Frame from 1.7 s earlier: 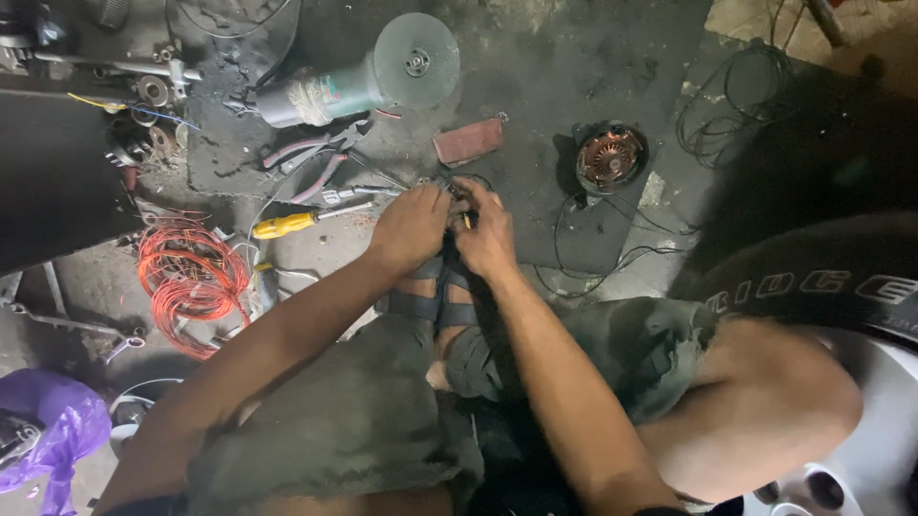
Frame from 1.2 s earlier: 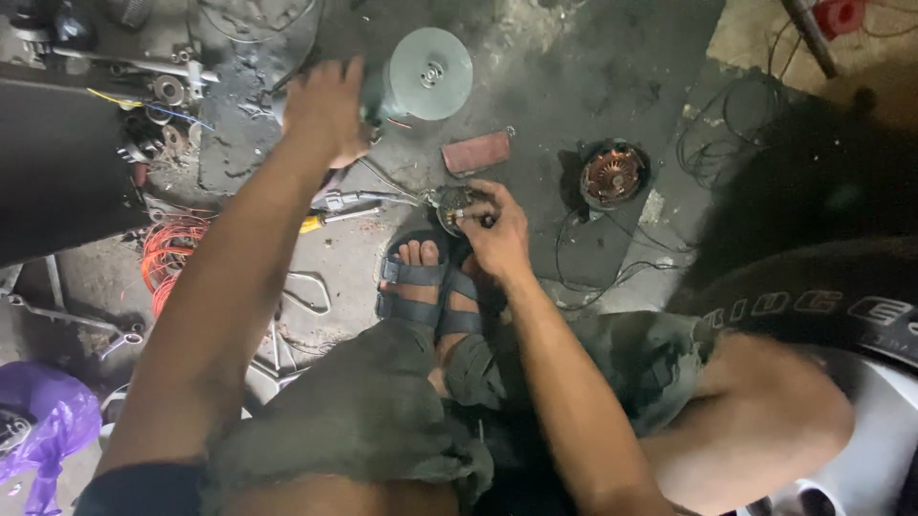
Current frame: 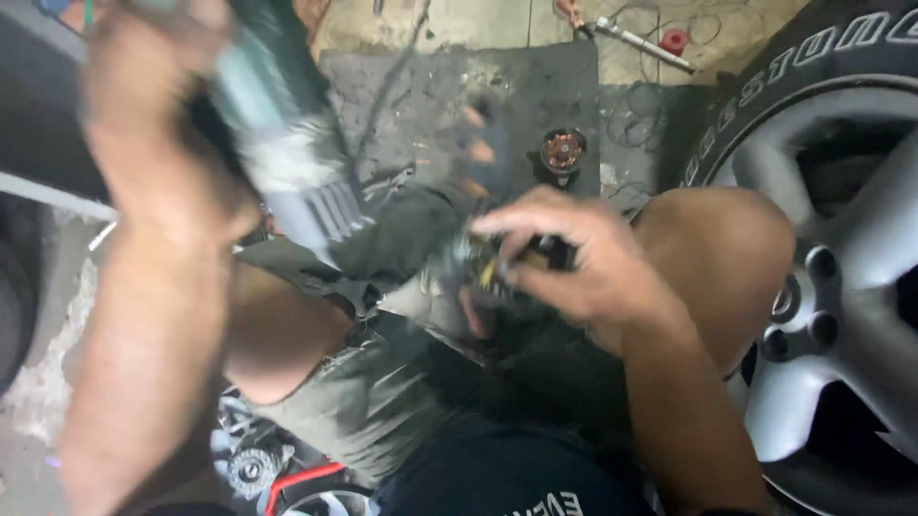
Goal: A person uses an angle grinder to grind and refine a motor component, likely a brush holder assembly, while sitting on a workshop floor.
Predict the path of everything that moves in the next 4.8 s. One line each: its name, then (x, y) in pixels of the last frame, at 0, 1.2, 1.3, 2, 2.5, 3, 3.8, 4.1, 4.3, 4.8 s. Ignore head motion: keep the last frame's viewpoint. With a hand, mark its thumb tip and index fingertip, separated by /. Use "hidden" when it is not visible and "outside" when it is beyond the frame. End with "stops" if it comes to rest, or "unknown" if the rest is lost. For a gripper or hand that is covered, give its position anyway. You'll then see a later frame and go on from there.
angle grinder: (304, 165) (431, 171) (433, 172) (418, 172) (450, 258) (452, 260) (453, 263) (453, 260) (454, 259) (455, 248)
round motor brush holder assembly: (495, 261) (484, 322) (486, 320) (522, 292) stops
left hand: (240, 50)/(229, 14) (421, 166)/(454, 176) (423, 168)/(457, 179) (434, 215)/(401, 162) (435, 284)/(452, 228) (435, 285)/(453, 234) (436, 283)/(456, 236) (436, 282)/(455, 234) (437, 281)/(457, 234) (439, 268)/(455, 225)
right hand: (516, 274)/(482, 227) (497, 333)/(503, 261) (496, 335)/(498, 265) (519, 304)/(531, 251) (524, 300)/(544, 252) stops

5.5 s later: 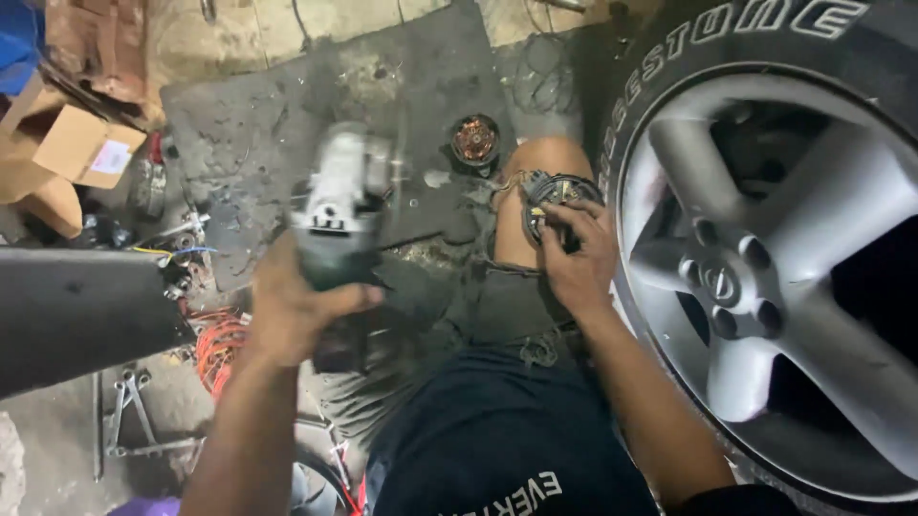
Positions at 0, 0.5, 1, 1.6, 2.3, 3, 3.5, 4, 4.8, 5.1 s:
angle grinder: (341, 229) (458, 239) (475, 236) (480, 234) (485, 235) (485, 232) (393, 225) (407, 236) (425, 235) (410, 227)
round motor brush holder assembly: (561, 211) (562, 201) (574, 189) (577, 185) (580, 184) (583, 184) (574, 192) (572, 205) (565, 206) (557, 206)
left hand: (381, 288)/(334, 248) (486, 304)/(456, 260) (498, 295)/(473, 258) (485, 286)/(484, 244) (492, 288)/(488, 243) (489, 287)/(488, 244) (415, 281)/(402, 244) (436, 291)/(408, 256) (451, 290)/(418, 241) (439, 285)/(408, 232)
right hand: (546, 227)/(550, 205) (545, 216)/(547, 201) (552, 208)/(552, 188) (558, 209)/(579, 192) (559, 211)/(581, 196) (562, 210)/(583, 196) (589, 233)/(584, 197) (557, 236)/(570, 218) (546, 237)/(565, 213) (542, 216)/(559, 181)

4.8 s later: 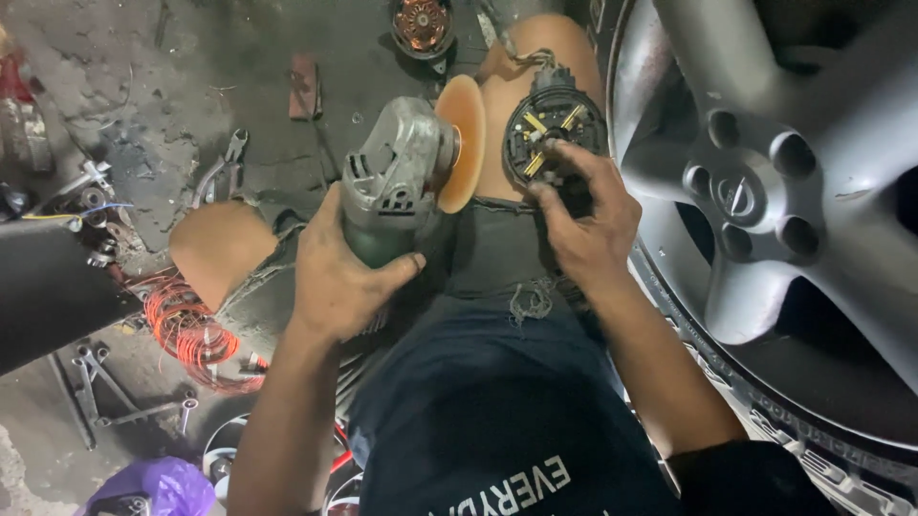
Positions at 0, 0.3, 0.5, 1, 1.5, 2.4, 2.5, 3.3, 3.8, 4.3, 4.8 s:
angle grinder: (390, 201) (370, 194) (368, 198) (361, 198) (371, 202) (410, 200) (406, 198) (396, 187) (414, 198) (421, 196) (419, 187)
round motor brush holder assembly: (555, 140) (547, 143) (546, 138) (545, 141) (546, 148) (548, 146) (546, 142) (539, 151) (552, 142) (551, 134) (557, 131)
left hand: (431, 262)/(383, 208) (417, 259)/(369, 200) (403, 262)/(363, 189) (394, 260)/(355, 192) (411, 261)/(359, 206) (423, 278)/(387, 187) (415, 263)/(376, 174) (417, 243)/(364, 172) (413, 250)/(371, 174) (411, 249)/(379, 168) (406, 238)/(373, 157)
right hand: (536, 181)/(557, 150) (529, 156)/(547, 111) (528, 154)/(513, 112) (555, 155)/(555, 115) (532, 198)/(538, 158) (546, 202)/(575, 164) (531, 192)/(556, 155) (524, 195)/(522, 179) (525, 196)/(549, 159) (525, 189)/(553, 153) (542, 192)/(556, 151)

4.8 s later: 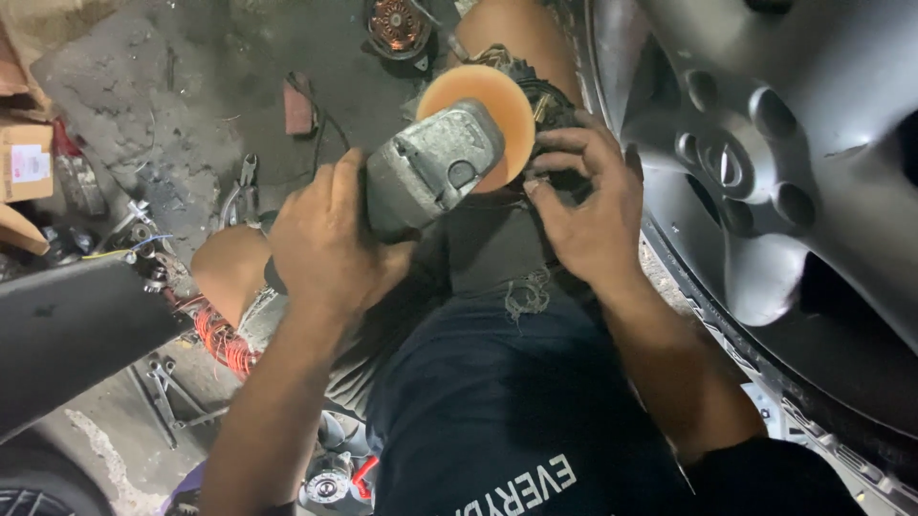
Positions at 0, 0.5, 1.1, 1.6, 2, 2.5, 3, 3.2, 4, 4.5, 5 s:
angle grinder: (413, 183) (405, 185) (425, 178) (429, 174) (431, 179) (431, 175) (433, 178) (429, 172) (431, 172) (371, 162) (430, 196)
round motor brush holder assembly: (545, 115) (541, 117) (552, 118) (551, 123) (552, 121) (550, 118) (551, 120) (550, 117) (552, 115) (526, 138) (544, 126)
left hand: (406, 235)/(364, 157) (404, 234)/(357, 156) (409, 236)/(379, 152) (416, 229)/(383, 144) (406, 225)/(384, 140) (403, 225)/(381, 139) (404, 228)/(382, 140) (404, 226)/(382, 137) (407, 221)/(382, 135) (388, 234)/(335, 149) (470, 264)/(420, 200)
right hand: (536, 179)/(546, 136) (539, 183)/(540, 122) (534, 177)/(554, 127) (530, 181)/(552, 136) (537, 189)/(557, 131) (534, 188)/(554, 132) (536, 189)/(553, 132) (534, 187)/(552, 130) (534, 184)/(551, 128) (525, 191)/(517, 165) (533, 164)/(545, 151)

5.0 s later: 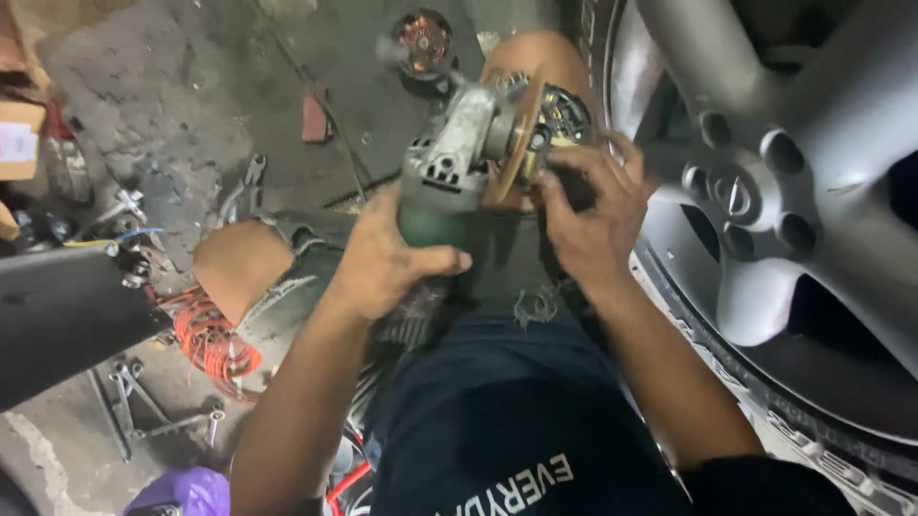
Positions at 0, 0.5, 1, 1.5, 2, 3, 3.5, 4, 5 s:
angle grinder: (442, 193) (459, 194) (471, 188) (477, 188) (480, 186) (463, 187) (376, 183) (373, 189) (362, 192)
round motor brush holder assembly: (554, 132) (555, 122) (559, 115) (563, 113) (564, 111) (553, 117) (543, 135) stops
left hand: (479, 261)/(431, 198) (502, 256)/(467, 202) (502, 253)/(477, 208) (513, 247)/(482, 202) (508, 248)/(486, 208) (502, 252)/(475, 204) (415, 238)/(391, 211) (410, 238)/(387, 211) (398, 236)/(375, 211)
right hand: (541, 168)/(554, 155) (552, 160)/(560, 132) (554, 158)/(568, 130) (560, 159)/(579, 132) (559, 157)/(578, 135) (552, 157)/(572, 132) (553, 193)/(556, 154) (515, 178)/(542, 139) (515, 170)/(536, 139)

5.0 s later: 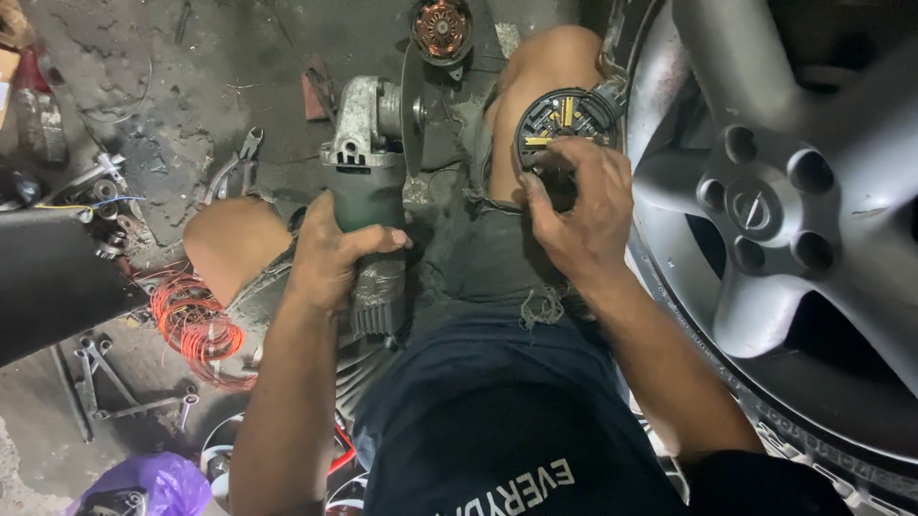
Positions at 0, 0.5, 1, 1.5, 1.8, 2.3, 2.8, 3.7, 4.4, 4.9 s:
angle grinder: (367, 186) (371, 186) (370, 189) (357, 190) (369, 194) (373, 193) (380, 191) (400, 181) (398, 187) (431, 188)
round motor brush holder assembly: (567, 139) (557, 136) (555, 136) (559, 141) (552, 143) (542, 144) (538, 138) (540, 139) (546, 140) (560, 123)
left hand: (404, 235)/(379, 206) (406, 238)/(382, 205) (403, 241)/(380, 204) (411, 244)/(365, 207) (426, 248)/(372, 202) (430, 256)/(376, 204) (417, 258)/(366, 201) (417, 244)/(372, 169) (411, 236)/(364, 165) (445, 229)/(387, 142)
right hand: (528, 175)/(554, 145) (519, 191)/(517, 132) (544, 185)/(517, 141) (546, 175)/(542, 149) (538, 175)/(541, 148) (527, 186)/(533, 143) (535, 186)/(539, 150) (522, 188)/(509, 155) (543, 187)/(535, 150) (544, 190)/(559, 131)

